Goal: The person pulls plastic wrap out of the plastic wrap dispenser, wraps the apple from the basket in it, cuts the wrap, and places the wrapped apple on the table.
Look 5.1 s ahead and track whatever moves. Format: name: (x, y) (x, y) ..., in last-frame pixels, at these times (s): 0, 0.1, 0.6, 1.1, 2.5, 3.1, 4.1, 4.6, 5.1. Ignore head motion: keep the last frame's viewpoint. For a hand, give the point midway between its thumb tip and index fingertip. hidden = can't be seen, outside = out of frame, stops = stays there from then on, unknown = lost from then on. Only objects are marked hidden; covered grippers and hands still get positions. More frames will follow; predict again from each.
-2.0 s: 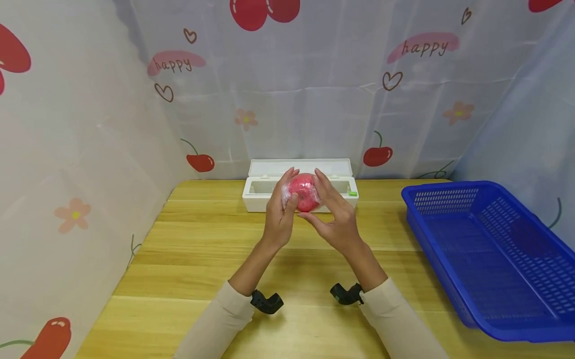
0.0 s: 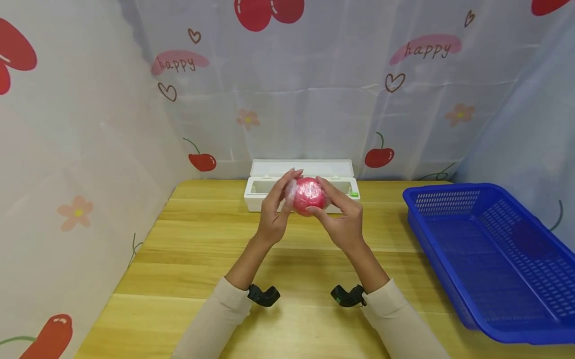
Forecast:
left hand: (299, 186) (298, 184) (298, 183) (303, 191) (308, 198) (309, 199) (301, 183) stops

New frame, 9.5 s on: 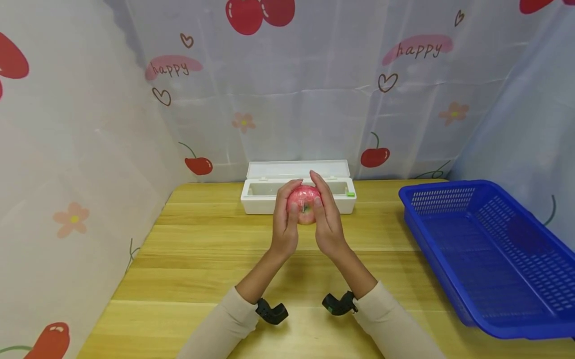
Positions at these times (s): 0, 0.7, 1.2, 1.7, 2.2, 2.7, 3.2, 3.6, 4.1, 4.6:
left hand: (302, 191) (295, 189) (290, 184) (293, 187) (293, 183) (296, 188) (294, 188) (284, 184) (288, 187) (289, 188)
right hand: (315, 187) (314, 187) (303, 196) (305, 199) (304, 201) (307, 202) (303, 203) stops

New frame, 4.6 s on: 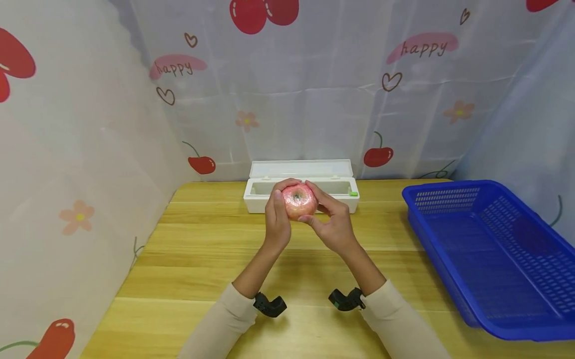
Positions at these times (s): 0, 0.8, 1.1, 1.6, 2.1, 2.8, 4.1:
left hand: (292, 187) (291, 186) (288, 185) (285, 181) (284, 178) (290, 180) (291, 185)

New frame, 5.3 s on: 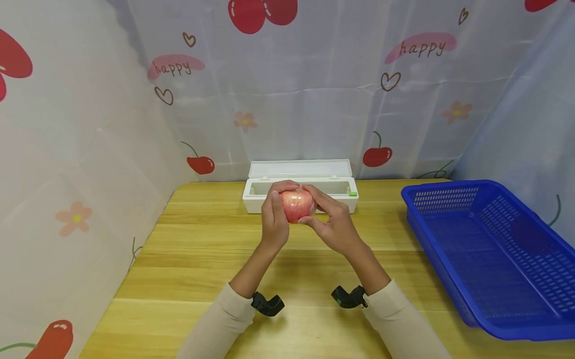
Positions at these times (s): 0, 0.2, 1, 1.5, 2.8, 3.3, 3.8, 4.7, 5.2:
right hand: (303, 204) (303, 203) (303, 204) (303, 204) (310, 195) (311, 195) (303, 199) stops

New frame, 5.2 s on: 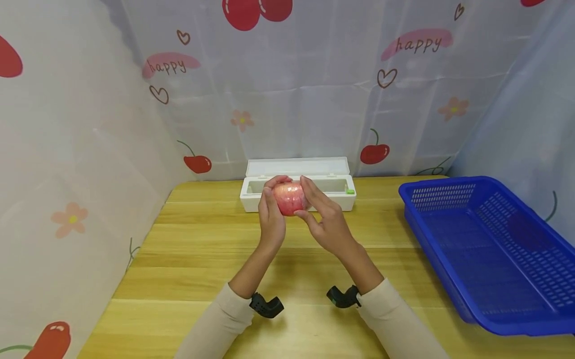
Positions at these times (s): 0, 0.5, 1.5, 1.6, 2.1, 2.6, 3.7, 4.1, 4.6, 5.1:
red apple in plastic wrap: (291, 197) (292, 196) (304, 190) (304, 190) (304, 192) (304, 192) (294, 194) stops
left hand: (281, 181) (280, 178) (296, 188) (297, 190) (299, 195) (300, 196) (287, 176) (289, 180) stops
right hand: (301, 197) (305, 196) (318, 188) (317, 188) (317, 190) (317, 191) (304, 195) (308, 188) stops

